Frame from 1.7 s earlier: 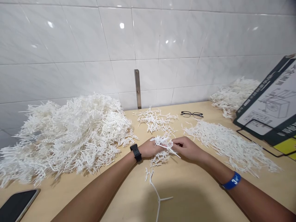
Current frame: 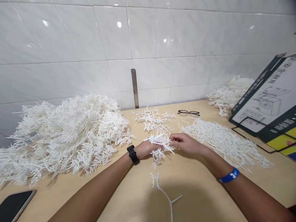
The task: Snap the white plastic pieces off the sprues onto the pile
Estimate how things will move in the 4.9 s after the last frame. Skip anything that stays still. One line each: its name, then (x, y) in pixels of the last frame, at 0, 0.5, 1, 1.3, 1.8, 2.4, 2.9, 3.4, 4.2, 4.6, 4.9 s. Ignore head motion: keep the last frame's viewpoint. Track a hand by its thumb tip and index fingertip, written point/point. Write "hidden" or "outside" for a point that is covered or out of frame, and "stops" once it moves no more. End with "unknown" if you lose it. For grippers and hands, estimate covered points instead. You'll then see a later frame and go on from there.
right hand: (170, 141)/(175, 145) (172, 137)/(181, 143) (183, 128)/(194, 134) (172, 137)/(177, 144) (188, 123)/(195, 129) (174, 133)/(175, 135) (176, 130)/(176, 129) (176, 129)/(175, 134) (171, 139)/(180, 144) (187, 123)/(194, 130) (177, 129)/(184, 137)

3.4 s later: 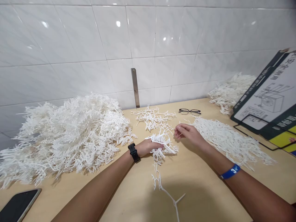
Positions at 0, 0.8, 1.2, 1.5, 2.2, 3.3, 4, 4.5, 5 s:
white branching plastic sprue bunch: (161, 147) (162, 148) (163, 148) (161, 142) (161, 145) (155, 138) (161, 140) (160, 135) (152, 133)
right hand: (177, 127)/(176, 132) (172, 137)/(181, 142) (188, 121)/(195, 128) (178, 128)/(185, 136) (172, 135)/(182, 141) (197, 119)/(201, 128) (189, 122)/(193, 130) (170, 137)/(169, 138) (171, 137)/(178, 144)

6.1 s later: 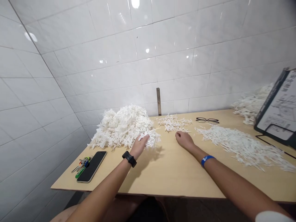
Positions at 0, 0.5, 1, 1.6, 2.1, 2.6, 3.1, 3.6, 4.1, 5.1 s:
white branching plastic sprue bunch: (151, 138) (169, 136) (168, 137) (168, 142) (168, 142) (169, 144) (170, 144) (171, 146) stops
left hand: (148, 135)/(145, 135) (169, 133)/(167, 130) (167, 135)/(165, 127) (166, 134)/(167, 136) (166, 135)/(168, 135) (165, 135)/(169, 137) (170, 140)/(172, 138) (169, 142)/(170, 144) (172, 141)/(172, 145) (172, 141)/(169, 146)
right hand: (177, 134)/(177, 138) (175, 134)/(174, 137) (171, 134)/(172, 137) (171, 138)/(171, 139) (173, 134)/(172, 137) (173, 141)/(172, 143) (171, 138)/(170, 139) (169, 139)/(173, 144) (170, 139)/(174, 144) (175, 135)/(180, 140)

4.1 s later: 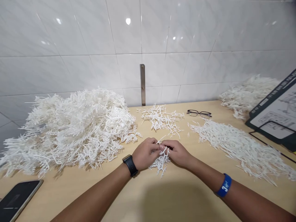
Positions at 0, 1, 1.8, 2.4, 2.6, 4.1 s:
white branching plastic sprue bunch: (162, 159) (160, 162) (160, 163) (157, 172) (157, 172) (152, 173)
left hand: (162, 150)/(162, 155) (164, 153)/(159, 158) (165, 156)/(162, 160) (163, 171)/(162, 170) (163, 170)/(161, 169) (161, 169)/(151, 169)
right hand: (160, 147)/(165, 154) (167, 141)/(174, 148) (161, 155)/(166, 162) (162, 164)/(169, 169) (163, 162)/(169, 168) (166, 165)/(174, 167)

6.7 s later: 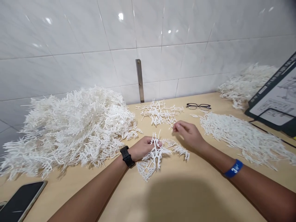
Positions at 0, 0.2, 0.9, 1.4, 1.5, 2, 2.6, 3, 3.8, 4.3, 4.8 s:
white branching plastic sprue bunch: (158, 155) (159, 156) (159, 160) (160, 160) (160, 160) (161, 162) (160, 159) (160, 161) (161, 159) stops
left hand: (165, 145)/(157, 151) (167, 149)/(162, 152) (169, 151)/(170, 153) (168, 149)/(167, 154) (168, 149)/(166, 154) (169, 157)/(163, 159) (166, 149)/(163, 150) (168, 154)/(166, 152) (167, 150)/(162, 150) (167, 146)/(162, 152) (167, 147)/(162, 153)
right hand: (175, 125)/(173, 131) (163, 147)/(168, 150) (162, 150)/(169, 154) (165, 148)/(167, 154) (165, 147)/(168, 154) (172, 129)/(178, 142) (202, 108)/(198, 122) (164, 151)/(174, 155) (164, 147)/(175, 154) (167, 140)/(177, 148) (166, 142)/(176, 148)

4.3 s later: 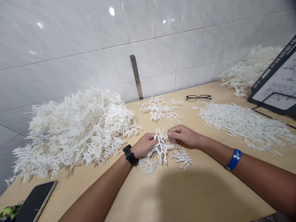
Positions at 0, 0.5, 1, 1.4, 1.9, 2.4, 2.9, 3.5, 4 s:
white branching plastic sprue bunch: (161, 152) (162, 153) (161, 157) (162, 157) (161, 160) (161, 160) (156, 153) (156, 151) (157, 154)
left hand: (167, 140)/(163, 147) (168, 142)/(163, 148) (170, 148)/(168, 153) (170, 149)/(166, 153) (168, 155)/(162, 156) (169, 153)/(162, 156) (161, 141)/(155, 149) (162, 138)/(155, 147) (166, 143)/(159, 149)
right hand: (167, 134)/(177, 142) (166, 137)/(176, 141) (164, 150)/(169, 151) (164, 150)/(173, 154) (165, 147)/(175, 154) (165, 145)/(174, 152) (202, 102)/(200, 110) (207, 105)/(207, 96) (164, 145)/(169, 148)

